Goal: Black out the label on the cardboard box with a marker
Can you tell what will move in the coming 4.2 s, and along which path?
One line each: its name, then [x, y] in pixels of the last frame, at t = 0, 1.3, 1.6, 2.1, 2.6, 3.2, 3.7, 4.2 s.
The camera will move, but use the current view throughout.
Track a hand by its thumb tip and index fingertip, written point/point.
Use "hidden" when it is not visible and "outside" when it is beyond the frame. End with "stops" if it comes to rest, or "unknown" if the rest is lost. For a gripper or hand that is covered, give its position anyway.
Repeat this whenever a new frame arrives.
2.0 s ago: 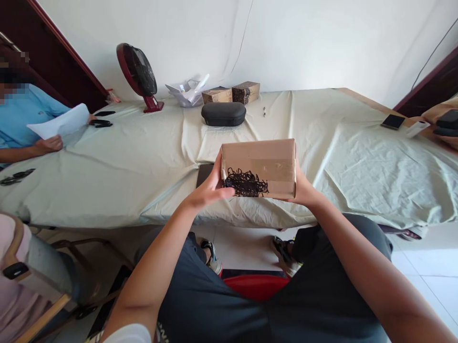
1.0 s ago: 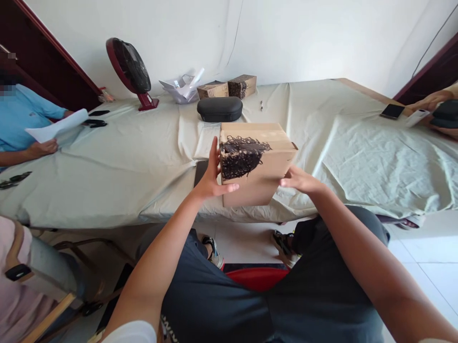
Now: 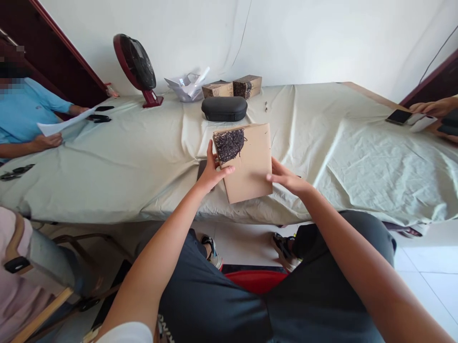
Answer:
cardboard box with black scribbles: [245, 162] [248, 167] [249, 166] [259, 165] [257, 165] [240, 152] [241, 156] [231, 148]
black marker: hidden hidden [289, 168] [333, 139] [315, 169] [291, 182] [301, 185] [294, 154]
left hand: [234, 168]/[210, 138] [236, 181]/[217, 140] [237, 185]/[218, 139] [244, 193]/[230, 142] [251, 178]/[225, 142] [254, 179]/[233, 143] [256, 180]/[236, 145] [240, 171]/[208, 140]

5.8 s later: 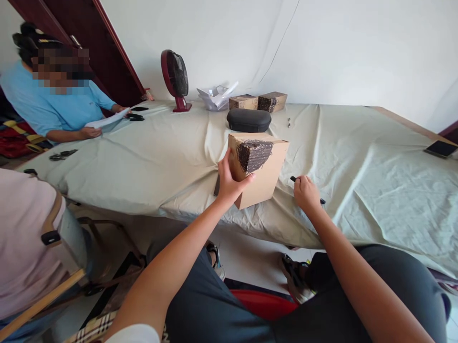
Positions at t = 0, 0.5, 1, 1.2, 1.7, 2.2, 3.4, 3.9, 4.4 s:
black smartphone: [218, 186] [218, 186] [218, 186] [228, 181] [220, 171] [233, 164] [224, 179] [226, 184] [224, 184]
right hand: [296, 180]/[293, 182] [288, 183]/[288, 181] [273, 194]/[283, 170] [270, 194]/[288, 167] [269, 194]/[287, 169] [266, 197]/[284, 170] [266, 197]/[283, 170] [266, 197]/[283, 171] [267, 197]/[287, 169]

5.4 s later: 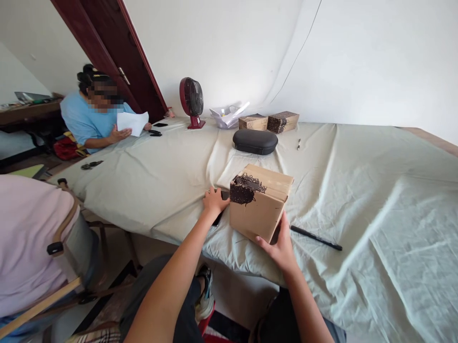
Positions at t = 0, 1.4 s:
left hand: [229, 198]/[221, 193] [206, 195]/[208, 189]

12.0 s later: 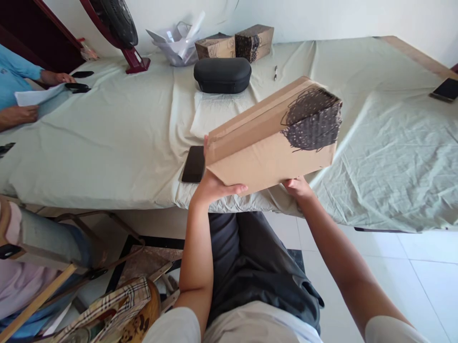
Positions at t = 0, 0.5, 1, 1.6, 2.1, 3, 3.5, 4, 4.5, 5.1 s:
cardboard box with black scribbles: [273, 139] [284, 152] [260, 148] [256, 154] [261, 151] [237, 158] [239, 160] [236, 151] [233, 142] [229, 142]
black marker: hidden hidden [306, 167] [306, 167] [306, 167] [306, 167] [312, 162] [312, 197] [272, 197] [266, 199]
right hand: [287, 183]/[272, 154] [302, 177]/[280, 150] unknown

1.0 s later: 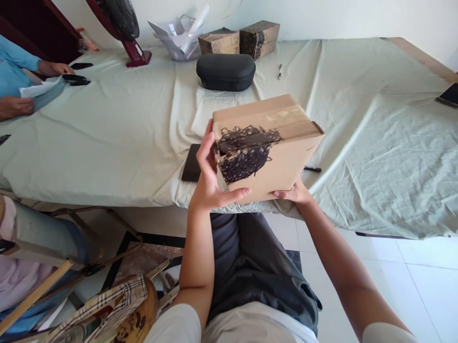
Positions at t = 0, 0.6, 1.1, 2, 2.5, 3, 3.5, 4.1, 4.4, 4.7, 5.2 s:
cardboard box with black scribbles: [265, 150] [259, 155] [265, 152] [240, 158] [243, 161] [239, 151] [236, 142] stops
black marker: [311, 170] [311, 170] [311, 170] [311, 170] [317, 165] hidden [279, 204] [272, 205] [274, 203] [284, 206] [352, 235]
left hand: [250, 199]/[213, 132] [248, 185]/[231, 144] [243, 184]/[207, 124] [228, 177]/[195, 133] [237, 183]/[198, 136] [256, 178]/[213, 130] [259, 170]/[217, 127] [261, 169]/[217, 131] [263, 170]/[218, 132] [266, 172]/[219, 132] [260, 172]/[212, 130]

